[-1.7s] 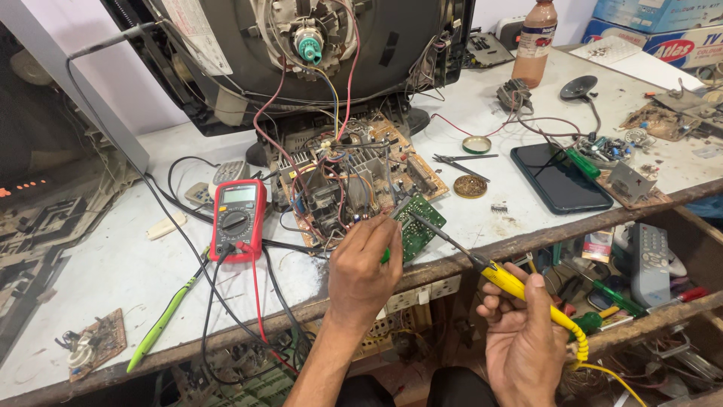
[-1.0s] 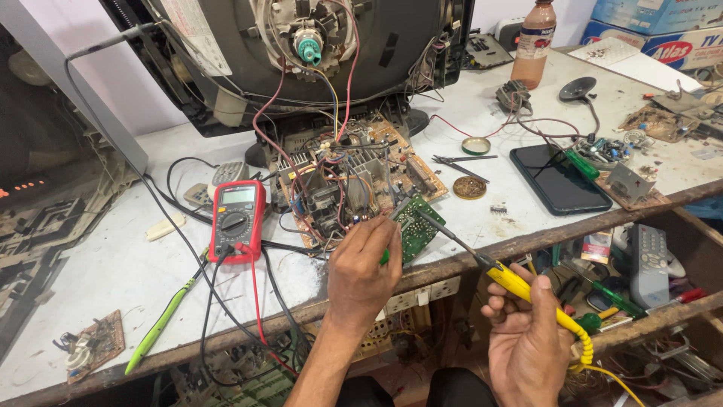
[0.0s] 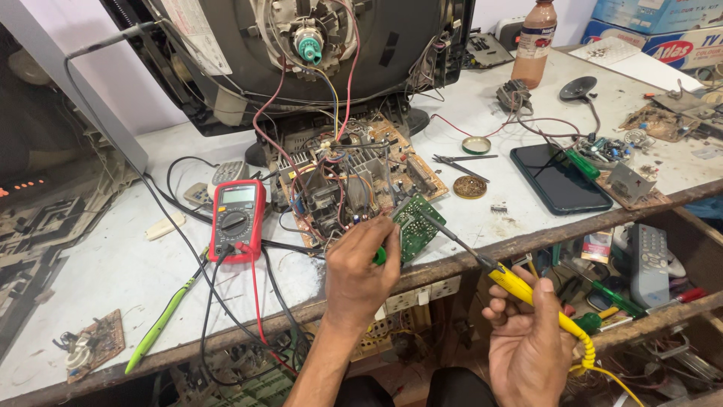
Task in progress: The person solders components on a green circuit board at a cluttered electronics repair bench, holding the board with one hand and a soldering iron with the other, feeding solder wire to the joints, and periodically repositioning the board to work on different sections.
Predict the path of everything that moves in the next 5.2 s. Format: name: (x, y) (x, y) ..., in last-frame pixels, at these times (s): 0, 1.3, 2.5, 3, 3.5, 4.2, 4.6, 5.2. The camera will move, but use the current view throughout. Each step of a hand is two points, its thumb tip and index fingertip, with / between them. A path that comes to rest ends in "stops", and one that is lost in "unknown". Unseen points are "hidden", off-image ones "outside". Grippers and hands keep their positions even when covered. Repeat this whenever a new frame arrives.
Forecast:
yellow soldering iron: (513, 285) (502, 287) stops
right hand: (549, 285)/(518, 272) (535, 287)/(506, 273) (534, 290)/(506, 275) (532, 287)/(506, 274) stops

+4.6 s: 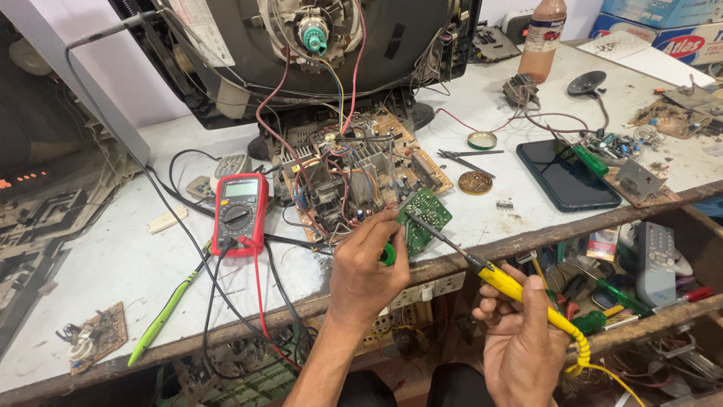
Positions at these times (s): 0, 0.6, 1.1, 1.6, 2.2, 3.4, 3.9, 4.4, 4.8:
yellow soldering iron: (503, 284) (506, 281) (510, 284) (511, 282) (518, 281) (580, 286) (490, 204) (481, 184) (473, 170)
small green circuit board: (421, 219) (421, 219) (421, 219) (421, 219) (421, 219) (421, 219) (427, 226) (433, 210) (428, 200)
green solder wire spool: (387, 254) (387, 253) (387, 255) (387, 252) (384, 252) (302, 280) (288, 273) stops
left hand: (401, 232)/(399, 225) (400, 229)/(398, 222) (399, 232)/(397, 226) (400, 230)/(398, 223) (403, 230)/(399, 223) (322, 291)/(310, 246) (397, 256)/(394, 217) (397, 226)/(402, 192) (401, 217)/(400, 206)
right hand: (539, 281)/(506, 269) (540, 280)/(510, 268) (546, 284)/(515, 271) (548, 283)/(517, 269) (555, 281)/(524, 268) (618, 319)/(592, 285) (423, 264)/(469, 205) (419, 245)/(459, 187) (420, 232)/(458, 174)

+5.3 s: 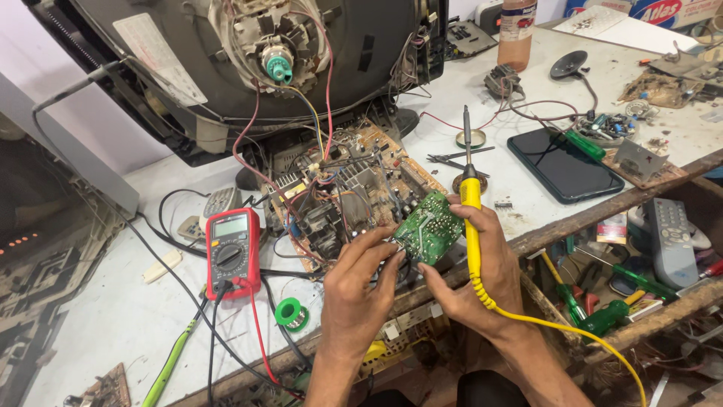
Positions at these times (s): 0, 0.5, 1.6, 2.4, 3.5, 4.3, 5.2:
yellow soldering iron: (471, 199) (472, 199) (471, 204) (546, 314) (534, 328) (529, 327) (507, 312)
small green circuit board: (428, 228) (430, 230) (433, 234) (425, 243) (421, 250) (403, 236) (394, 232)
left hand: (398, 257)/(394, 245) (402, 264)/(399, 248) (398, 255)/(401, 241) (381, 263)/(388, 248) (374, 273)/(387, 258) (369, 266)/(366, 242) (361, 260)/(353, 244)
right hand: (424, 266)/(456, 208) (427, 268)/(457, 208) (428, 276)/(458, 214) (605, 322)/(565, 301) (584, 323)/(539, 309) (582, 324)/(544, 314) (559, 312)/(526, 301)

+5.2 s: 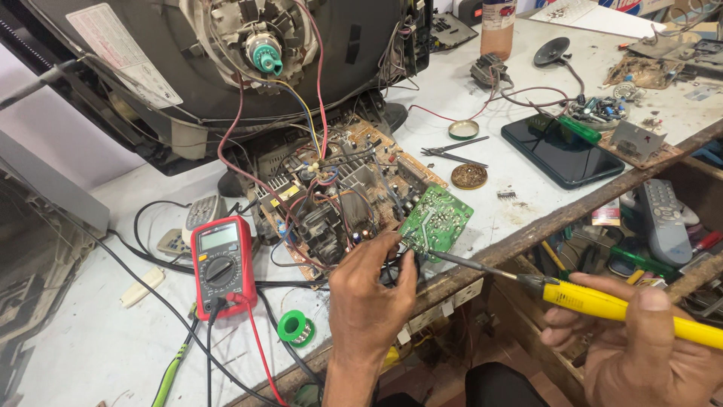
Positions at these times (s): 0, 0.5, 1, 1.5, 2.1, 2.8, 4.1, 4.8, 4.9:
yellow soldering iron: (583, 300) (580, 291) (579, 286) (587, 281) (590, 273) (576, 269) (616, 264) (590, 264) (590, 272)
small green circuit board: (435, 222) (438, 215) (440, 214) (446, 215) (448, 220) (448, 224) (458, 223) (448, 224) (447, 224)
left hand: (408, 255)/(398, 237) (411, 247)/(398, 232) (412, 246)/(398, 231) (415, 247)/(406, 232) (418, 252)/(407, 239) (417, 255)/(407, 239) (423, 253)/(423, 233) (414, 255)/(416, 239) (412, 254)/(417, 238)
right hand: (658, 295)/(601, 286) (647, 279)/(590, 275) (647, 273)/(588, 272) (652, 268)/(596, 268) (652, 252)/(594, 255) (630, 250)/(578, 253) (691, 249)/(615, 252) (645, 268)/(606, 251) (650, 268)/(607, 256)

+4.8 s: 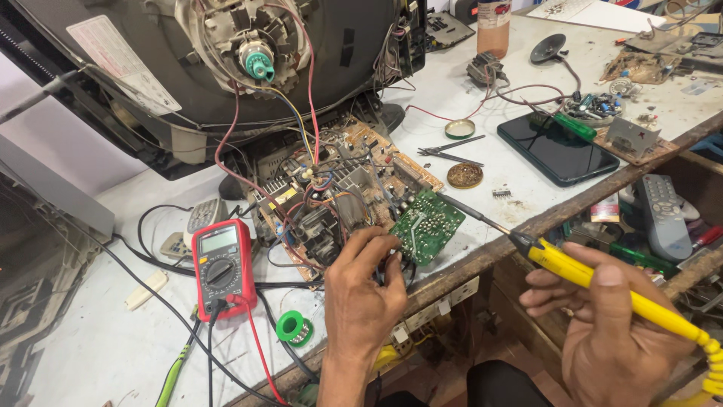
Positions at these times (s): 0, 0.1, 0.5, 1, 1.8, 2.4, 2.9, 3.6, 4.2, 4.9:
yellow soldering iron: (563, 265) (563, 271) (557, 277) (539, 273) (541, 259) (564, 241) (493, 225) (452, 220) (458, 217) (477, 219)
right hand: (613, 268)/(579, 252) (617, 267)/(580, 256) (601, 256)/(562, 256) (578, 249)/(537, 254) (580, 234)/(535, 246) (612, 255)/(580, 228) (428, 278)/(478, 250) (404, 263)/(437, 245) (409, 254)/(438, 240) (427, 252)/(456, 245)

